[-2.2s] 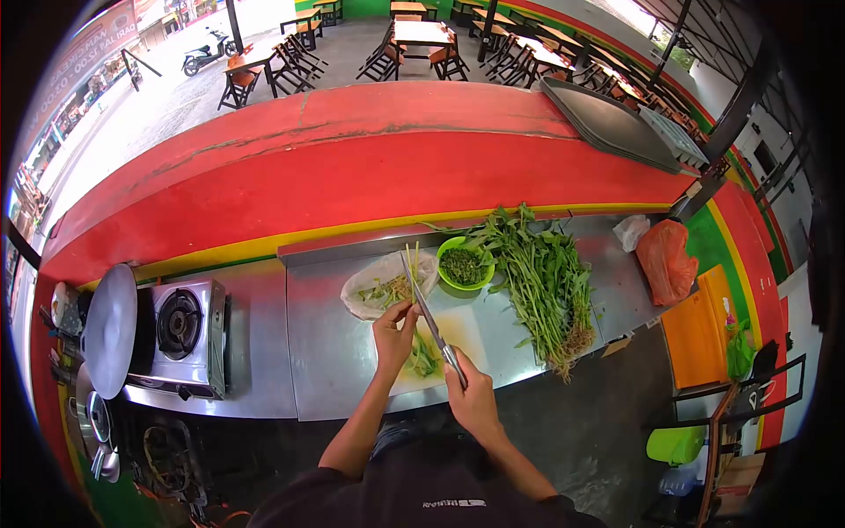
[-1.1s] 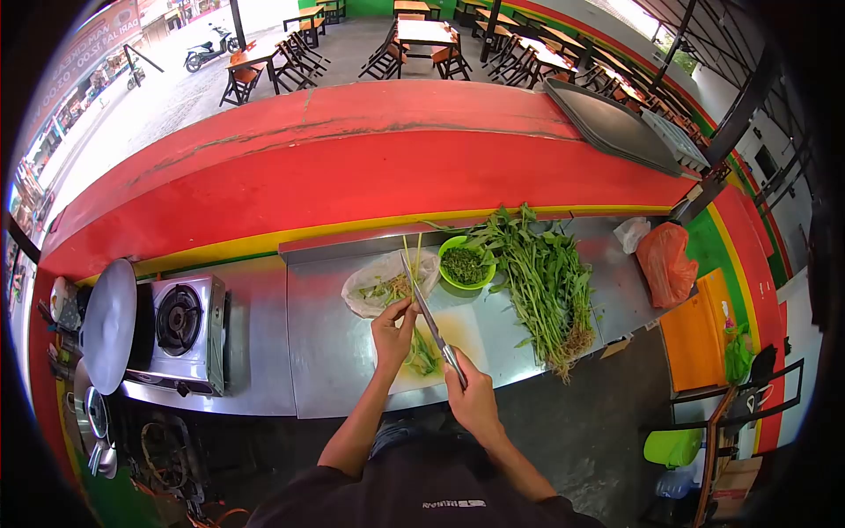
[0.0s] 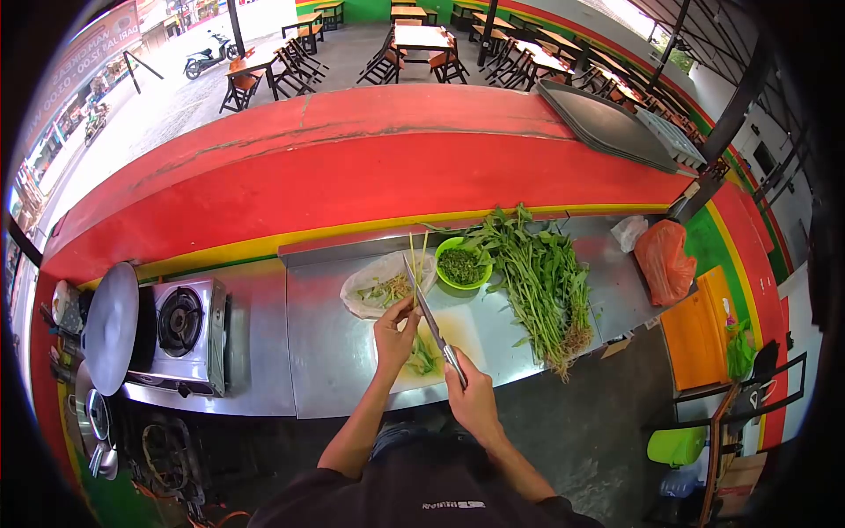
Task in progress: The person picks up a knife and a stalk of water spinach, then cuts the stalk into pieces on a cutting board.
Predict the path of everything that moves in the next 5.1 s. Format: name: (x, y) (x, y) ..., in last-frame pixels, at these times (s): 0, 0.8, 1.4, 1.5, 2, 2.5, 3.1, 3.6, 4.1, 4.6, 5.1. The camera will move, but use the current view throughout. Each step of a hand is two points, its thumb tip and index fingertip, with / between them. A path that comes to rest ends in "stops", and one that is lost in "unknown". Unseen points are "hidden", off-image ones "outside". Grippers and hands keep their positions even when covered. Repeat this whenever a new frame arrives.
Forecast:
left hand: (417, 306)/(413, 294) (419, 312)/(416, 300) (419, 307)/(417, 296) (419, 309)/(417, 298) (417, 308)/(414, 297) (417, 310)/(415, 300) (422, 318)/(419, 309) (419, 317)/(418, 307) (421, 315)/(417, 303) (425, 323)/(422, 312) (427, 326)/(424, 314)

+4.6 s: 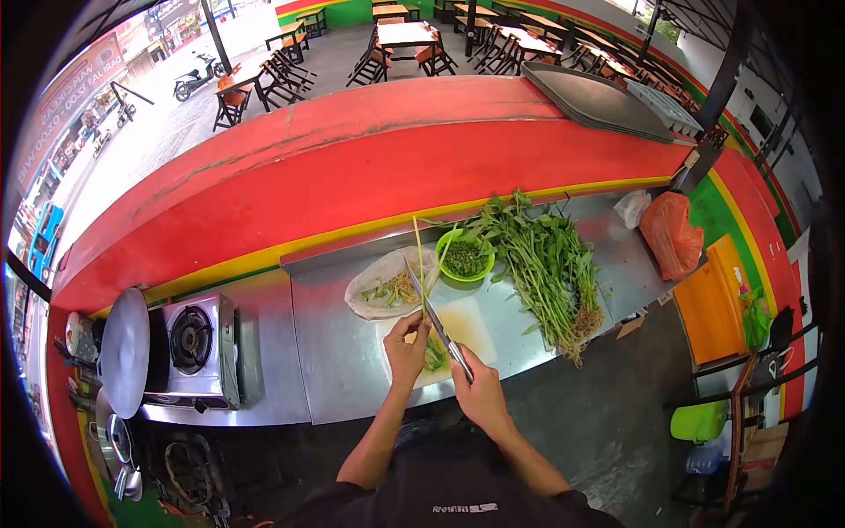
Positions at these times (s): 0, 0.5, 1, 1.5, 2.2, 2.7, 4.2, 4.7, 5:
split water spinach stalk: (425, 289) (426, 289) (421, 292) (416, 296) (429, 308) (432, 313) (426, 313) (421, 309) (420, 306)
left hand: (426, 319)/(422, 308) (429, 322)/(425, 311) (425, 322)/(421, 310) (423, 321)/(420, 311) (439, 332)/(433, 320) (442, 333)/(435, 321) (436, 339)/(428, 323) stops

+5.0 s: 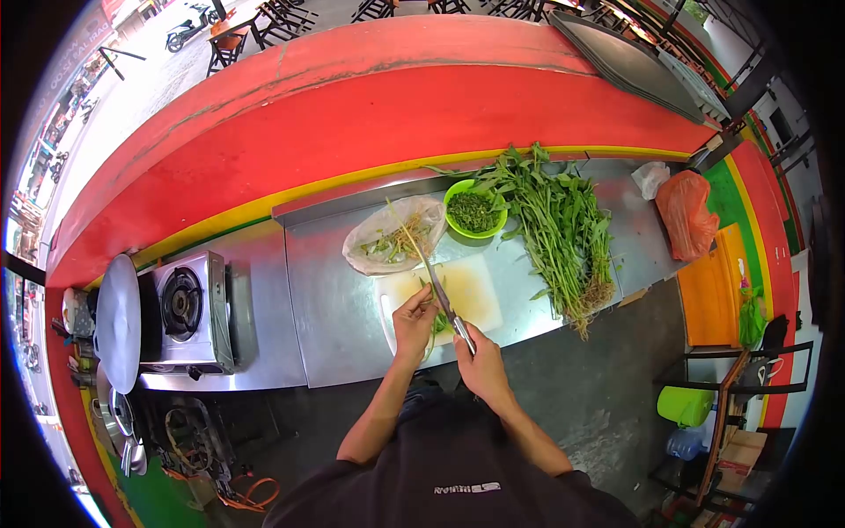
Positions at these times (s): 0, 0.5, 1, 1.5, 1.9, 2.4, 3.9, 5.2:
split water spinach stalk: (426, 268) (425, 267) (424, 268) (420, 264) (424, 265) (425, 267) (424, 285) (429, 304)

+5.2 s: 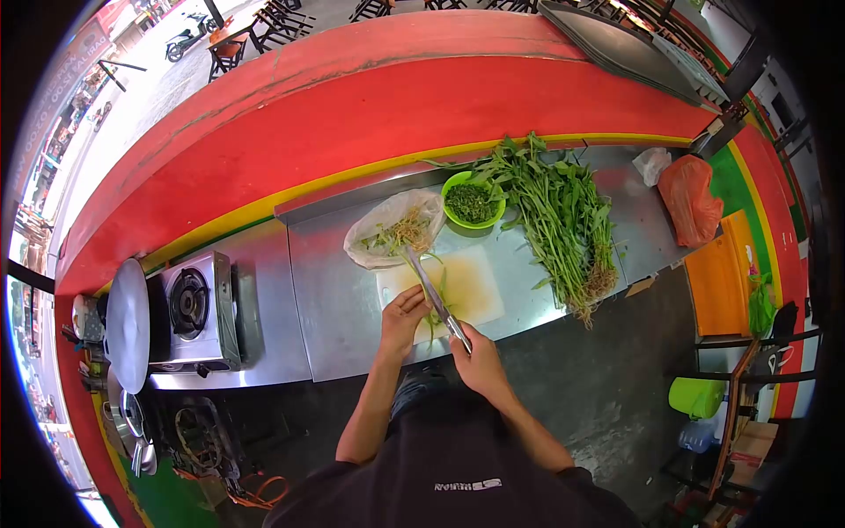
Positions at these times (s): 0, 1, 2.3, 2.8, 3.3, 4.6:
kitchen knife: (438, 302) (434, 305) (434, 324) (465, 337) (469, 333) (460, 312)
split water spinach stalk: (426, 293) (424, 301) (432, 311) (447, 310) (447, 305) (428, 294)
left hand: (430, 301)/(423, 283) (426, 310)/(422, 292) (406, 293)/(430, 297) (428, 288)/(443, 293) (444, 290)/(449, 290) (435, 283)/(424, 285)
right hand: (454, 334)/(454, 320) (449, 335)/(449, 325) (456, 361)/(461, 336) (479, 368)/(484, 346) (480, 367)/(486, 357) (472, 353)/(480, 335)

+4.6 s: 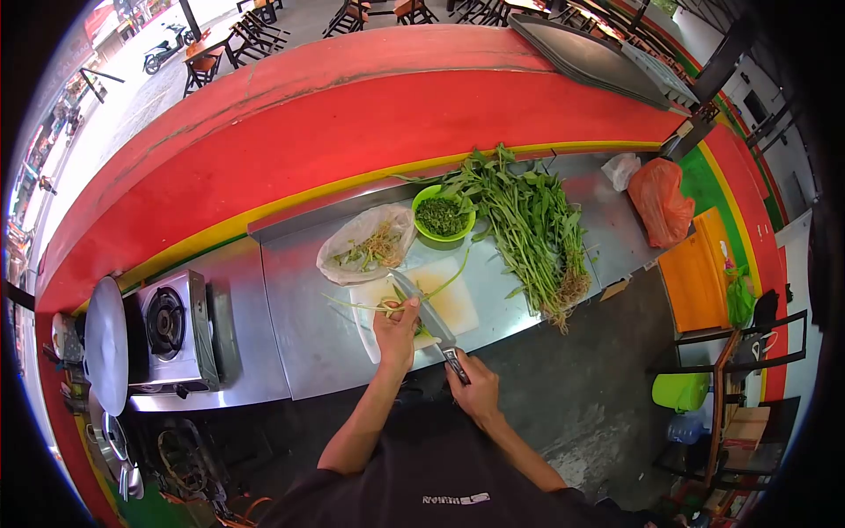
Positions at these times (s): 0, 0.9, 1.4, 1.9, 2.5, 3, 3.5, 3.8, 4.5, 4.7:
kitchen knife: (434, 323) (431, 319) (421, 318) (423, 313) (431, 311) (423, 311) (414, 317) (416, 314) (470, 296) (452, 303)
split water spinach stalk: (401, 308) (395, 312) (390, 311) (388, 310) (380, 313) (379, 317) (376, 318) (375, 316) (349, 322) (354, 319)
left hand: (409, 296)/(397, 299) (415, 299)/(400, 305) (405, 295)/(389, 306) (405, 299)/(387, 306) (398, 302)/(379, 310) (398, 302)/(376, 314) (398, 303)/(374, 315) (401, 302)/(383, 309) (373, 309)/(363, 313) (379, 309)/(359, 319)
right hand: (449, 363)/(455, 345) (447, 360)/(454, 342) (441, 358)/(445, 339) (443, 354)/(447, 336) (449, 351)/(454, 333) (438, 350)/(446, 332) (435, 352)/(440, 334) (435, 351)/(438, 333) (476, 333)/(485, 321) (458, 341)/(465, 333)

